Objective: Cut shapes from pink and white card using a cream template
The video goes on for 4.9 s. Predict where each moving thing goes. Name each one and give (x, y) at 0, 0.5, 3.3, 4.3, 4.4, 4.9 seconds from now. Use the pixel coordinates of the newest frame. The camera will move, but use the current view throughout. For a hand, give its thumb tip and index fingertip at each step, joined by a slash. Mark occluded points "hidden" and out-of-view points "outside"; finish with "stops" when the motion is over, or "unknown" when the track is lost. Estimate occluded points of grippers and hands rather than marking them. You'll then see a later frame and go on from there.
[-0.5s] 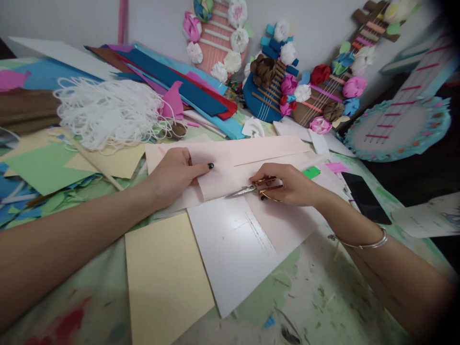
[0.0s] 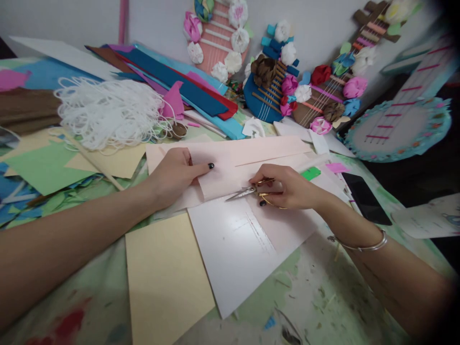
gold-handled scissors: (257, 189) (255, 189) (242, 191) stops
large pale pink paper sheet: (277, 208) (276, 209) (279, 184) stops
right hand: (251, 197)/(237, 187) (248, 195)/(234, 187) (233, 198)/(227, 189) stops

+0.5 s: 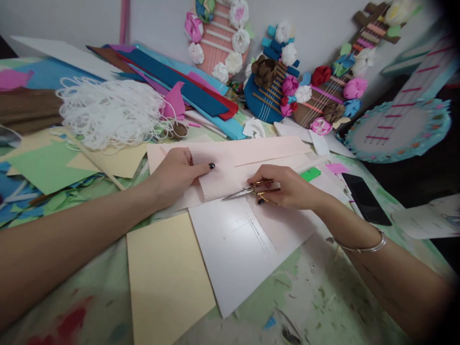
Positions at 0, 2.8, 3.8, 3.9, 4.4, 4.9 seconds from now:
gold-handled scissors: (255, 189) (242, 191) stops
large pale pink paper sheet: (277, 209) (279, 184) stops
right hand: (249, 195)/(235, 187) (234, 198)/(228, 189) stops

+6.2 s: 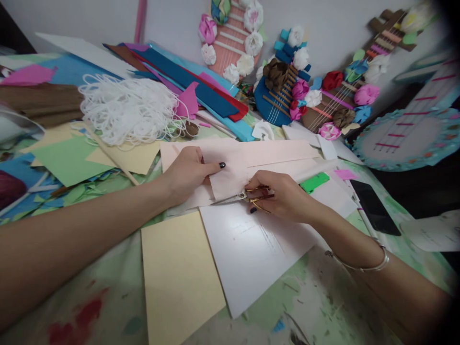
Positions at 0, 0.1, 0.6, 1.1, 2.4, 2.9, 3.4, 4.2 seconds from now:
gold-handled scissors: (247, 196) (246, 196) (244, 197) (243, 197) (245, 197) (246, 197) (242, 200) (368, 261)
small pale pink paper piece: (228, 174) (228, 174) (227, 174) (228, 174) (228, 174) (228, 174) (228, 174) (204, 75)
left hand: (218, 166)/(209, 161) (218, 167)/(208, 162) (216, 168)/(208, 162) (216, 165)/(208, 162) (213, 164)/(209, 162) (211, 163)/(208, 162) (213, 164)/(208, 163) (173, 85)/(179, 83)
right hand: (238, 200)/(235, 194) (238, 200)/(235, 194) (236, 201)/(233, 195) (236, 202)/(232, 196) (239, 200)/(233, 195) (237, 201)/(234, 197) (237, 202)/(231, 199) (343, 265)/(332, 249)

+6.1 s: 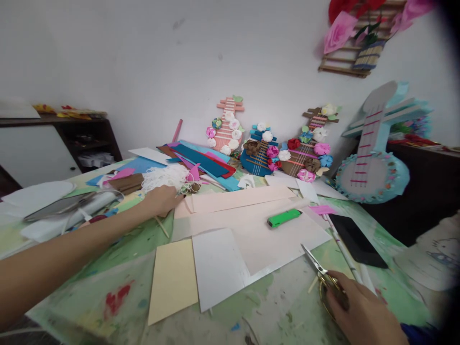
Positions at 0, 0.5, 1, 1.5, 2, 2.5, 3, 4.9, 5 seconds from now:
gold-handled scissors: (323, 274) (336, 288) stops
green utility knife: (284, 218) (284, 218) (283, 220) (283, 215) (243, 225) (242, 223) (244, 222) (261, 279) (263, 275)
cream card template: (174, 278) (174, 278) (174, 278) (174, 278) (174, 278) (174, 278) (174, 278) (163, 288) (163, 285)
long pale pink paper strip: (233, 200) (233, 200) (233, 200) (226, 199) (228, 201) (229, 201) hidden (225, 206) (225, 206)
left hand: (161, 199)/(158, 192) (168, 200)/(166, 195) (170, 197)/(169, 195) (165, 192)/(162, 194) (169, 196)/(167, 197) (170, 196)/(167, 200) unknown
right hand: (316, 288)/(308, 281) (289, 236)/(276, 223) (270, 223)/(264, 220) (266, 220)/(263, 215) (217, 233)/(228, 234) (223, 229)/(226, 233) (224, 228)/(227, 232) (251, 279)/(231, 253) (254, 275)/(232, 250)

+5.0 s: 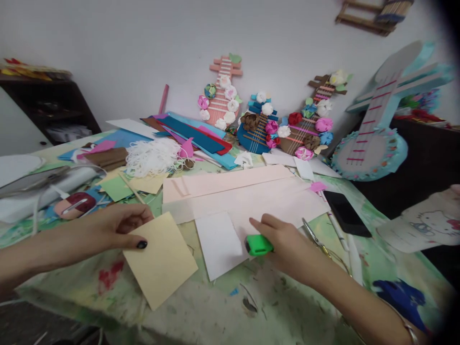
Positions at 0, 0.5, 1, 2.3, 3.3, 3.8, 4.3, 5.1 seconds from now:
green utility knife: (259, 245) (304, 204) (344, 196) (261, 203) (264, 205) (264, 204) (261, 207) (262, 207)
cream card template: (161, 259) (242, 226) (252, 228) (250, 233) (246, 228) (245, 227) (233, 224) (237, 219)
white card sheet: (221, 243) (221, 243) (221, 243) (221, 243) (221, 243) (221, 243) (215, 238) (206, 227)
long pale pink paper strip: (225, 181) (225, 181) (225, 181) (225, 181) (219, 180) (220, 180) (211, 177) (206, 177)
left hand: (143, 230)/(141, 220) (211, 205)/(210, 203) (221, 210)/(221, 203) (246, 267)/(236, 225) (189, 183)/(177, 181) (178, 182)/(175, 170) (174, 168)/(168, 164) (228, 251)/(232, 231)
right hand: (252, 246)/(231, 224) (275, 195)/(264, 187) (344, 174)/(307, 163) (237, 204)/(234, 196) (241, 205)/(235, 197) (242, 204)/(236, 195) (239, 207)/(232, 201) (236, 211)/(234, 200)

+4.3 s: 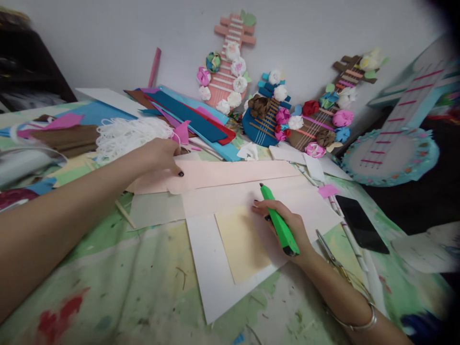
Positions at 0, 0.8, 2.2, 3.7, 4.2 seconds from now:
green utility knife: (278, 220) (280, 221) (276, 228) stops
white card sheet: (221, 266) (222, 282) stops
left hand: (168, 160)/(160, 155) (234, 276)/(240, 248) (233, 285)/(220, 251) (204, 235)/(204, 235) (209, 243)/(213, 230)
right hand: (249, 216)/(241, 209) (245, 222)/(244, 209) (243, 232)/(240, 218) (244, 269)/(241, 224) (244, 261)/(241, 221)

